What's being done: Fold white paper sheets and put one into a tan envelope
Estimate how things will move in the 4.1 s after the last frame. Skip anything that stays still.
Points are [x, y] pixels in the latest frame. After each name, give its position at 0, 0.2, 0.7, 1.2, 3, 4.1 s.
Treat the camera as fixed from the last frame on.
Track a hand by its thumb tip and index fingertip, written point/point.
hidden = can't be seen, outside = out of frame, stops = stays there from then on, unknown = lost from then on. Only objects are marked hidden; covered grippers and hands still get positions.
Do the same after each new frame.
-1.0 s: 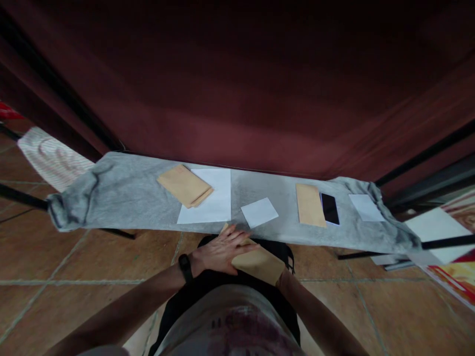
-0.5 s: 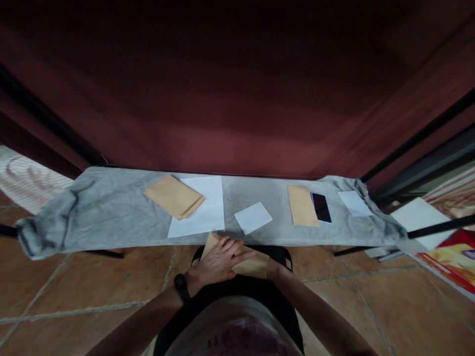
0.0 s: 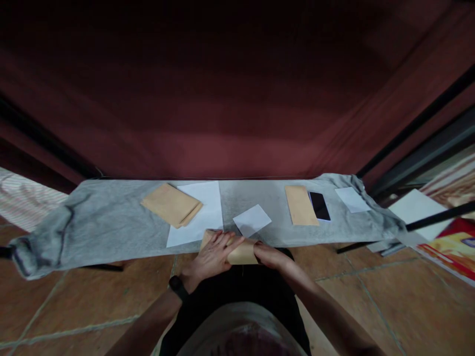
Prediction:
tan envelope: [230, 249] [228, 244] [212, 234] [212, 234] [224, 233] [229, 232]
left hand: [225, 261]/[243, 238] [224, 255]/[240, 232] [217, 243]/[219, 216] [218, 243]/[218, 216] [230, 246]/[233, 216] [235, 244]/[242, 216]

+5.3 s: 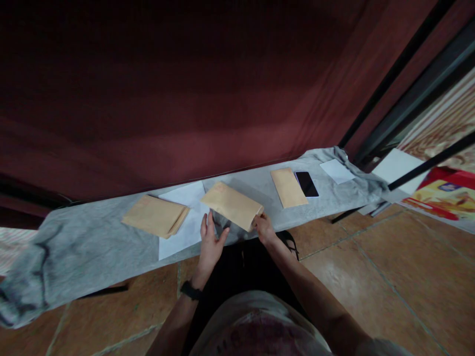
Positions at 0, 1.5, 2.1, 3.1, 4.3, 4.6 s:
left hand: [227, 228]/[211, 212] [241, 195]/[239, 185] [243, 212]/[243, 201] [243, 235]/[245, 224] [236, 226]/[241, 223] [237, 228]/[242, 223]
right hand: [250, 215]/[247, 214] [247, 226]/[241, 222] [250, 226]/[243, 222] [233, 204]/[230, 195] [248, 222]/[242, 214] [243, 238]/[237, 226]

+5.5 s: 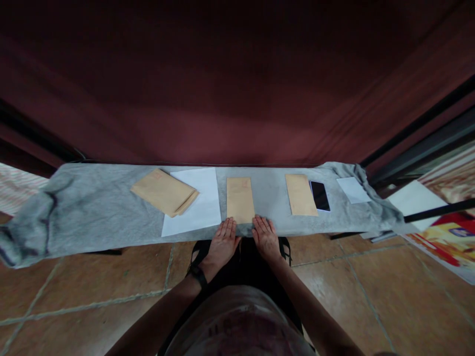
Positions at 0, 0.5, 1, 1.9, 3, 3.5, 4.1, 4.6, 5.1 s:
left hand: [239, 237]/[237, 221] [234, 235]/[239, 222] [231, 227]/[239, 223] [245, 214]/[245, 204] [247, 201]/[250, 192] [247, 218]/[247, 206] [244, 228]/[241, 213] [238, 226]/[237, 214] [237, 216]/[235, 205]
right hand: [254, 231]/[252, 219] [242, 234]/[239, 222] [248, 224]/[242, 215] [242, 225]/[241, 215] [240, 225]/[241, 214] [244, 226]/[244, 214] [252, 225]/[255, 212] [249, 229]/[249, 217] [248, 226]/[250, 215]

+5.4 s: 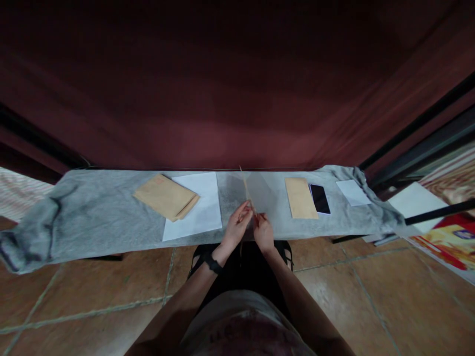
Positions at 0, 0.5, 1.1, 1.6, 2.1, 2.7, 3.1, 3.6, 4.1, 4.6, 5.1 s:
left hand: [248, 213]/[248, 204] [241, 220]/[236, 206] [246, 216]/[246, 205] [254, 200]/[253, 189] [255, 196]/[256, 186] [255, 210]/[257, 199] [254, 220]/[258, 210] [252, 237]/[256, 224] [254, 241]/[254, 227] [254, 243]/[255, 228] [253, 246]/[254, 230]
right hand: [253, 218]/[250, 217] [246, 221]/[240, 230] [251, 230]/[247, 220] [251, 230]/[246, 220] [251, 230]/[246, 220] [253, 229]/[249, 220] [255, 226]/[254, 216] [253, 226]/[250, 217] [247, 218]/[244, 208] [246, 207]/[248, 197] [245, 220]/[242, 211]

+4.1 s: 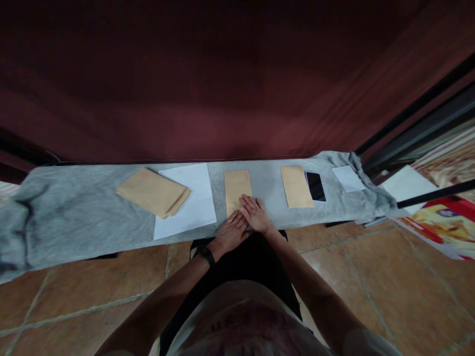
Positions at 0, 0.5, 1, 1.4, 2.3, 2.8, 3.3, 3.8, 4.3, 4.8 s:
left hand: [250, 233]/[250, 219] [250, 235]/[251, 219] [249, 237]/[250, 222] [249, 238]/[250, 222] [250, 220]/[251, 206] [249, 192]/[249, 181] [249, 202]/[250, 190] [247, 218]/[250, 206] [244, 230]/[246, 214] [240, 236]/[238, 217]
right hand: [243, 210]/[239, 200] [241, 199]/[242, 189] [240, 212]/[237, 203] [245, 215]/[244, 202] [250, 226]/[246, 215] [250, 224]/[246, 212] [250, 225]/[246, 213] [251, 224]/[247, 213] [246, 224]/[243, 213] [253, 224]/[253, 211]

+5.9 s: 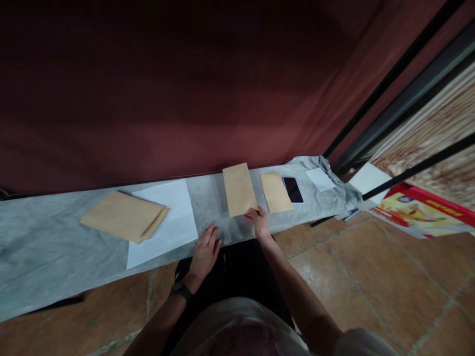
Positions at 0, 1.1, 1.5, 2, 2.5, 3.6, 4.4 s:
tan envelope: [239, 189] [277, 191] stops
white paper sheet: [162, 222] [162, 222] [163, 220] [167, 219] [186, 217] [212, 208] [222, 203]
left hand: [219, 242]/[220, 229] [205, 236]/[200, 223] [200, 238]/[188, 228] [195, 242]/[194, 233] [215, 234]/[222, 224] [240, 234]/[246, 228] [231, 232]/[232, 224]
right hand: [249, 208]/[253, 211] [283, 209]/[287, 208] [253, 220]/[251, 214] [254, 221]/[251, 214] [255, 221]/[251, 214] [242, 214]/[242, 216] [245, 208]/[242, 205]

